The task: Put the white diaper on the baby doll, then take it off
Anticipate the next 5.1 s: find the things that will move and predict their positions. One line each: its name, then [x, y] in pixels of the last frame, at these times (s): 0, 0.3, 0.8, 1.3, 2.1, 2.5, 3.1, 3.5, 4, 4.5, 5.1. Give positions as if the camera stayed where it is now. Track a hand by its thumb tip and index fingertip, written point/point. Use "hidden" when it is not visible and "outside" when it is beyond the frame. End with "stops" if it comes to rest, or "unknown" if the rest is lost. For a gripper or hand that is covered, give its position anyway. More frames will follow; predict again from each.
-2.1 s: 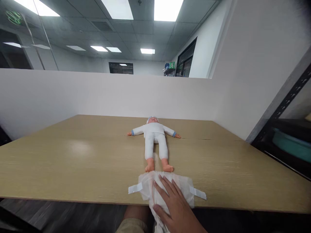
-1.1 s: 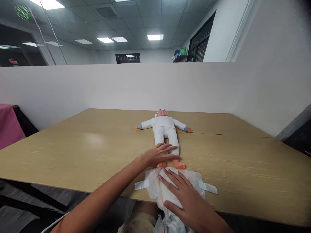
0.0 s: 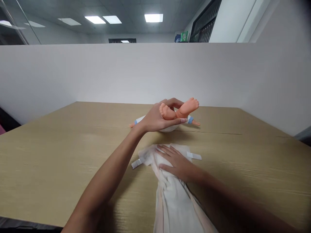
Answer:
baby doll in white outfit: [166, 120] [164, 117] [165, 118] [168, 121] [164, 126] [164, 126] [165, 127] [167, 144] stops
white diaper: [173, 188] [167, 162] [166, 152] [166, 152] [166, 152] [166, 152] [166, 152] [167, 153] [167, 140] [164, 128] [167, 143]
left hand: [187, 122]/[185, 111] [183, 114]/[180, 104] [181, 113]/[178, 104] [187, 130]/[185, 119] [143, 164]/[157, 153] [145, 157]/[157, 155] [159, 166]/[159, 152] [154, 163]/[157, 158] [161, 136]/[160, 138] [160, 115]/[159, 116] [160, 127]/[158, 132]
right hand: [159, 167]/[154, 151] [156, 142]/[154, 130] [160, 134]/[158, 126] [178, 135]/[179, 122] [188, 158]/[181, 157] [189, 160]/[180, 156] [192, 155]/[181, 153] [180, 169]/[175, 151] [182, 139]/[181, 144] [171, 119]/[171, 122] [178, 132]/[175, 135]

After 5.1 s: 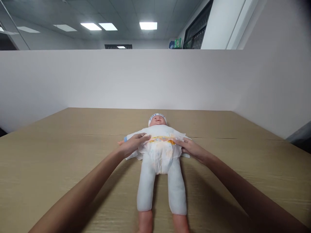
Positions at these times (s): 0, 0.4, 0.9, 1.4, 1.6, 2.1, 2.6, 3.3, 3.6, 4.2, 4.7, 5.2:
white diaper: [161, 153] [161, 154] [162, 159] [161, 160] [161, 161] [163, 158] [161, 155] [158, 158] stops
left hand: [152, 135]/[151, 141] [147, 133]/[146, 132] [179, 149]/[174, 142] [177, 151]/[172, 139] [177, 151]/[171, 138] [174, 144]/[172, 133] [139, 148]/[136, 149] [146, 137]/[138, 145] [151, 137]/[143, 146] [136, 140]/[130, 149] [153, 137]/[148, 146] [148, 137]/[147, 134]
right hand: [172, 140]/[170, 142] [184, 150]/[188, 152] [184, 154]/[191, 158] [169, 138]/[177, 145] [168, 141]/[171, 143] [175, 157]/[169, 142] [175, 151]/[170, 141] [150, 145]/[159, 145] [148, 147]/[157, 146] [143, 153]/[146, 159] [148, 146]/[155, 146] [152, 139]/[156, 145]

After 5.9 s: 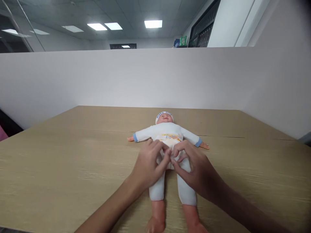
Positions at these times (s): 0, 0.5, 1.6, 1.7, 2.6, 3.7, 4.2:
left hand: [169, 151]/[167, 156] [166, 172]/[164, 177] [165, 162]/[163, 163] [164, 162]/[164, 163] [163, 159]/[155, 154] [163, 156]/[162, 156] [150, 156]/[151, 152]
right hand: [176, 158]/[176, 156] [180, 150]/[174, 137] [176, 170]/[174, 166] [176, 170]/[173, 166] [176, 160]/[181, 157] [179, 159]/[180, 161] [191, 160]/[188, 159]

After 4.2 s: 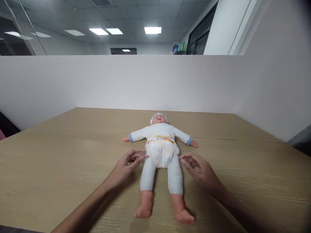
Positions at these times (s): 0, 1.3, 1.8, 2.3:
baby doll in white outfit: [161, 148] outside hidden outside
white diaper: [161, 151] outside hidden hidden
left hand: [143, 156]/[145, 153] outside unknown
right hand: [183, 161]/[181, 160] [214, 207]/[200, 186] outside outside

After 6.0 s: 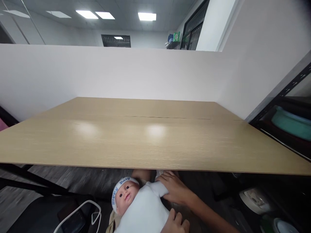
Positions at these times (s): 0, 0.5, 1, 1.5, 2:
baby doll in white outfit: [148, 217] [143, 219] [183, 205] [173, 182] [163, 154]
left hand: outside/[183, 223] [166, 221]/[167, 205] [141, 189]/[139, 164] [142, 167]/[144, 152] [141, 143]/[135, 139]
right hand: [164, 196]/[157, 184] [158, 205]/[152, 197] [190, 162]/[186, 157] [191, 160]/[192, 158] [181, 144]/[182, 140]

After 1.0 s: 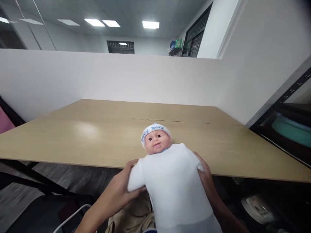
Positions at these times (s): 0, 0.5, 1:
baby doll in white outfit: [181, 204] [172, 183] [163, 156]
left hand: [141, 187]/[140, 163] [142, 168]/[145, 153] [142, 144]/[136, 141]
right hand: [189, 164]/[185, 159] [190, 162]/[191, 161] [181, 146]/[182, 143]

